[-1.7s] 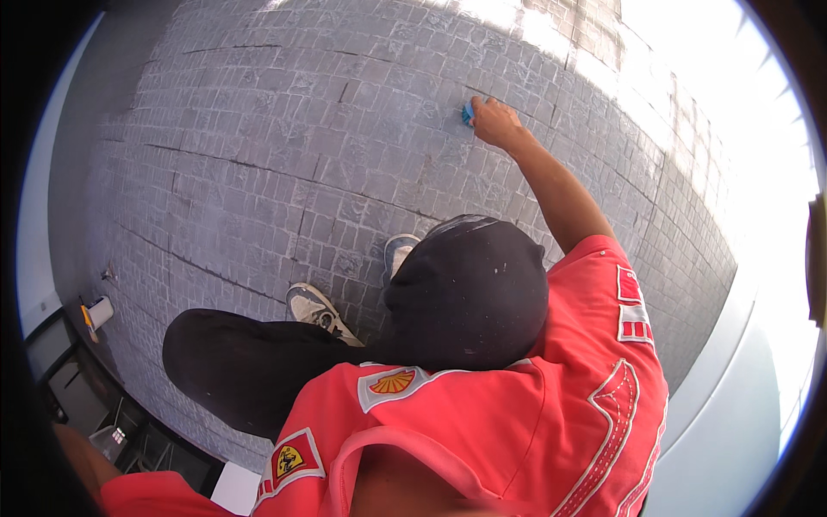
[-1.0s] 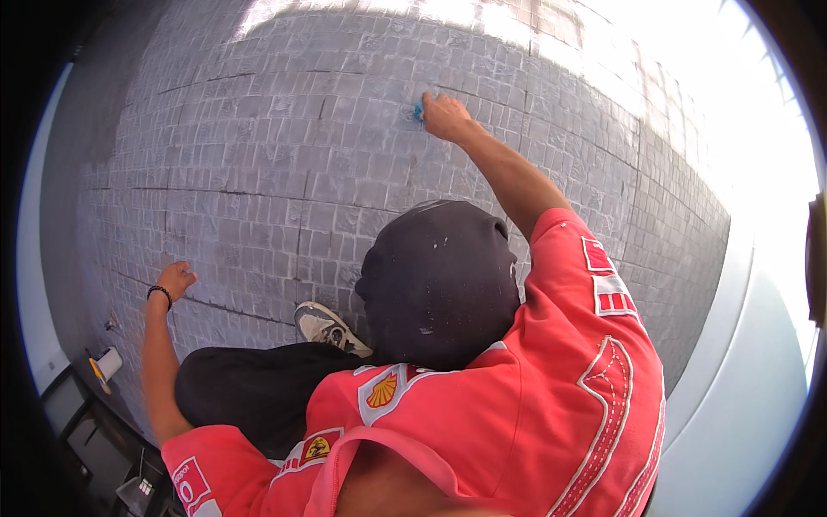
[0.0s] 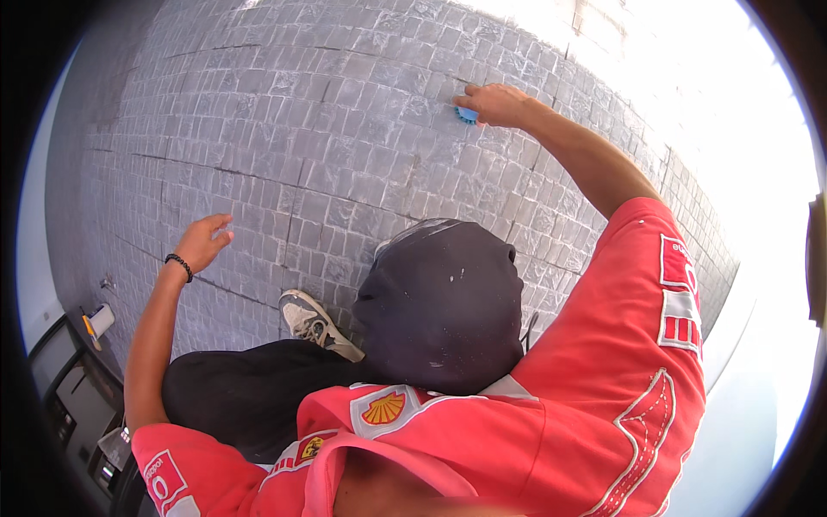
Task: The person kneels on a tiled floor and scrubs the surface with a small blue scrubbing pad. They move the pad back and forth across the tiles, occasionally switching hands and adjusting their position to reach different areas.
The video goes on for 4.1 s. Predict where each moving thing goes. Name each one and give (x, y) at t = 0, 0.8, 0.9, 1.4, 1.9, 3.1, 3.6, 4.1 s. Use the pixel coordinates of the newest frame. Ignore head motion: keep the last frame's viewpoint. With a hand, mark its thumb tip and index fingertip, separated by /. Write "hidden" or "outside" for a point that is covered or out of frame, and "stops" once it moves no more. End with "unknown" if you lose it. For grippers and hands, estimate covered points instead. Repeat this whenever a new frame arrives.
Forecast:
small round blue scrub brush: (467, 112) (475, 112) (433, 94) (455, 128) (531, 123) (523, 159) (473, 241) (338, 250)
left hand: (231, 235)/(230, 215) (231, 228)/(230, 211) (231, 225)/(231, 208) (219, 238)/(218, 223) (216, 243)/(214, 229) (228, 226)/(227, 209) (224, 234)/(224, 219) (206, 232)/(214, 210)
right hand: (471, 116)/(445, 96) (481, 123)/(460, 101) (450, 108)/(432, 83) (445, 139)/(464, 122) (519, 140)/(532, 117) (532, 158)/(526, 131) (480, 246)/(475, 215) (352, 251)/(334, 222)

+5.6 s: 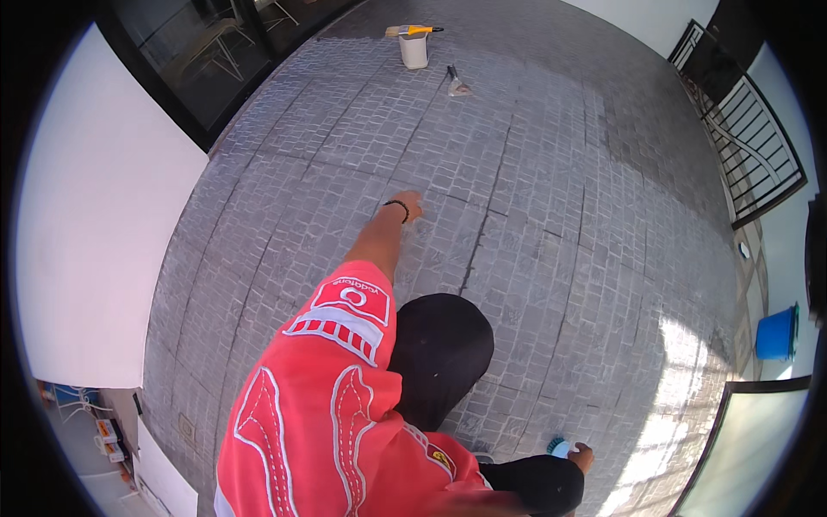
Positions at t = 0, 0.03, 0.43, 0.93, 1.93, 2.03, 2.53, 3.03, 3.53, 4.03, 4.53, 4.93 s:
metal scraper with black handle: (456, 83) (456, 83) (456, 83) (456, 83) (458, 108) (468, 136) (541, 307) (513, 326) (615, 433) outside outside outside
left hand: (420, 212)/(415, 200) (416, 205)/(410, 191) (402, 176)/(381, 165) unknown
right hand: (573, 451)/(577, 440) (576, 449)/(578, 440) (597, 318)/(596, 302) (470, 128)/(475, 115) (461, 116)/(468, 115) (477, 146)/(478, 148) (499, 319)/(538, 309) (501, 354)/(521, 348) (609, 461)/(620, 450) outside outside outside

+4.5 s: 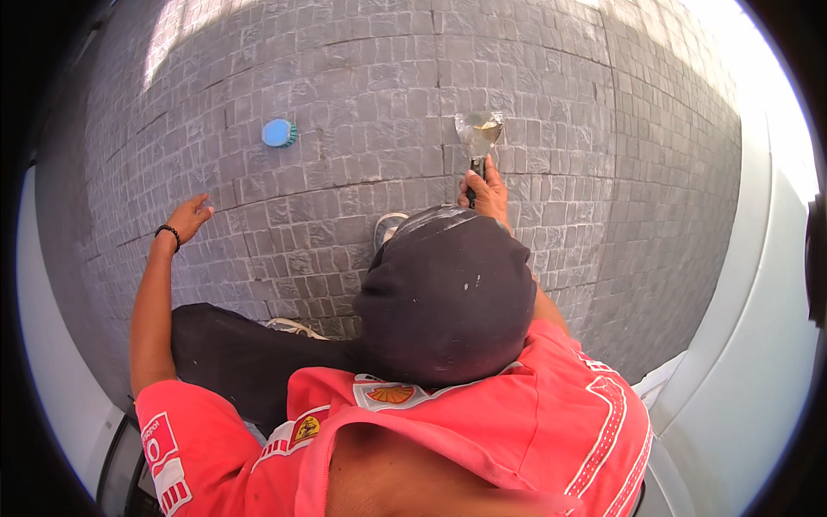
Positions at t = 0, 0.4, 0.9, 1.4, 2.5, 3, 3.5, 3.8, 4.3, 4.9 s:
metal scraper with black handle: (478, 147) (486, 141) (470, 107) (442, 110) (435, 84) (445, 92) (436, 59) (437, 25) (435, 22) outside
left hand: (212, 210)/(206, 195) (209, 211)/(204, 196) (191, 232)/(187, 218) (194, 226)/(189, 213) (190, 237)/(187, 225) (190, 241)/(186, 229) (191, 242)/(186, 231) (191, 241)/(186, 229) (275, 212)/(255, 183) (334, 205)/(275, 179)
right hand: (470, 166)/(487, 150) (483, 169)/(494, 149) (496, 125)/(487, 105) (445, 150)/(455, 117) (439, 112)/(453, 83) (436, 117)/(457, 98) (428, 85)/(441, 66) (430, 43)/(443, 31) (423, 35)/(440, 24) (428, 13)/(433, 10)

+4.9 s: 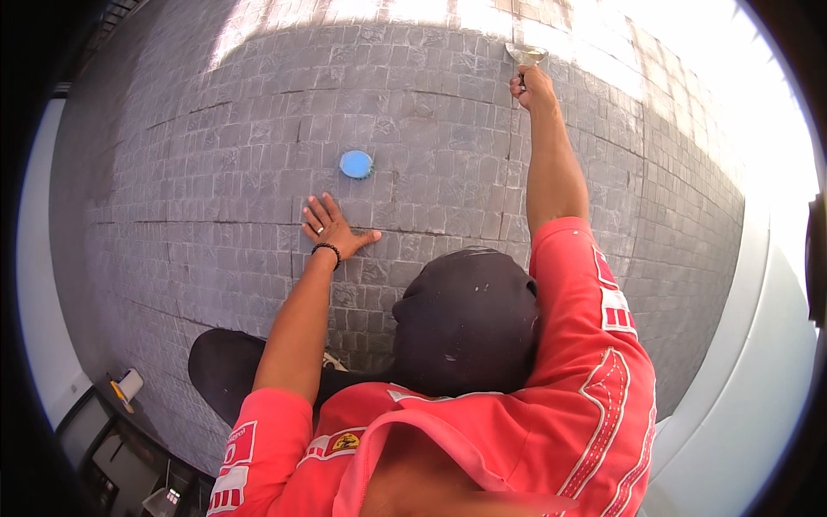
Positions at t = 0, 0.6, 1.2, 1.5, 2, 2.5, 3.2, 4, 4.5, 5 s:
small round blue scrub brush: (357, 164) (357, 164) (357, 164) (357, 164) (407, 115) (518, 142) (595, 175) (516, 171) stops
metal scraper with black handle: (525, 62) (484, 115) (461, 90) (405, 221) (381, 226) (381, 226) (381, 226) (381, 226) (374, 227) (541, 226)
right hand: (512, 72)/(513, 67) (475, 139)/(491, 121) (460, 97)/(461, 98) (435, 229)/(439, 217) (408, 122)/(393, 103) (514, 146)/(520, 131) (591, 176)/(602, 167) (484, 176)/(482, 162) (391, 254)/(388, 227) (529, 261)/(530, 255)

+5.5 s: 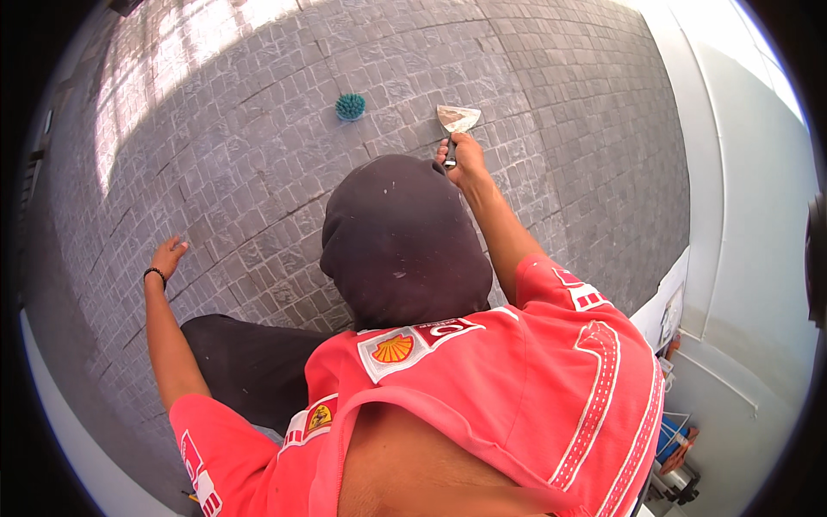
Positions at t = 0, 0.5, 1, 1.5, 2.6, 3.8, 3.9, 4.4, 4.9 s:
small round blue scrub brush: (349, 107) (349, 107) (349, 107) (379, 102) hidden (518, 169) (522, 185) (517, 139) (537, 163)
metal scraper with black handle: (455, 129) (465, 130) (316, 173) (314, 164) stops
left hand: (186, 245)/(177, 238) (185, 246)/(178, 241) (178, 257)/(170, 253) (172, 277)/(165, 276) (173, 280)/(165, 279) (168, 287)/(162, 285) (167, 289)/(161, 288) stops
right hand: (454, 137)/(453, 137) (465, 132)/(462, 133) (331, 163)/(328, 142) (392, 105)/(392, 90) (507, 90)/(514, 80) (522, 182)/(519, 157) (526, 193)/(521, 169) (512, 140)/(527, 123) (528, 159)/(543, 147)

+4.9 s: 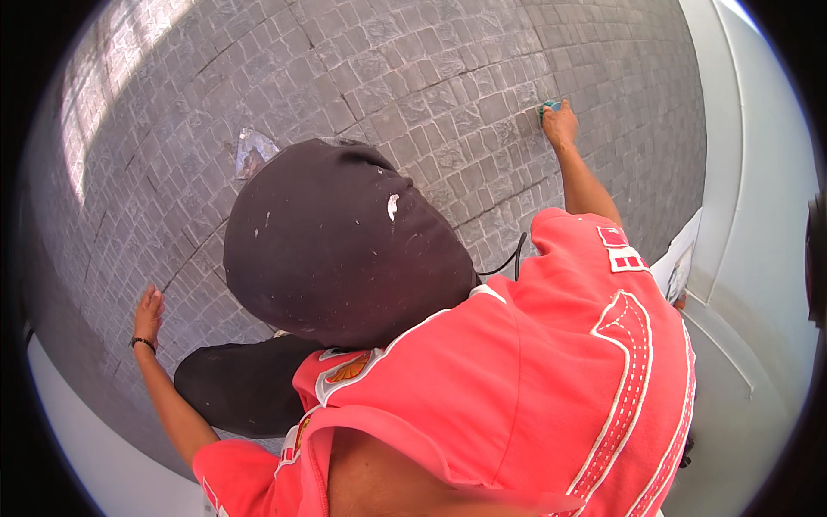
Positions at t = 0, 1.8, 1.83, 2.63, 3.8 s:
small round blue scrub brush: (550, 110) (466, 143) (452, 157) (483, 189) (507, 179)
left hand: (157, 291)/(153, 287) (150, 314)/(150, 312) (150, 314)/(150, 312) (151, 303)/(152, 302) (150, 297)/(149, 293)
right hand: (539, 104)/(557, 92) (468, 161)/(467, 122) (462, 169)/(460, 133) (495, 215)/(498, 198) (506, 197)/(516, 183)

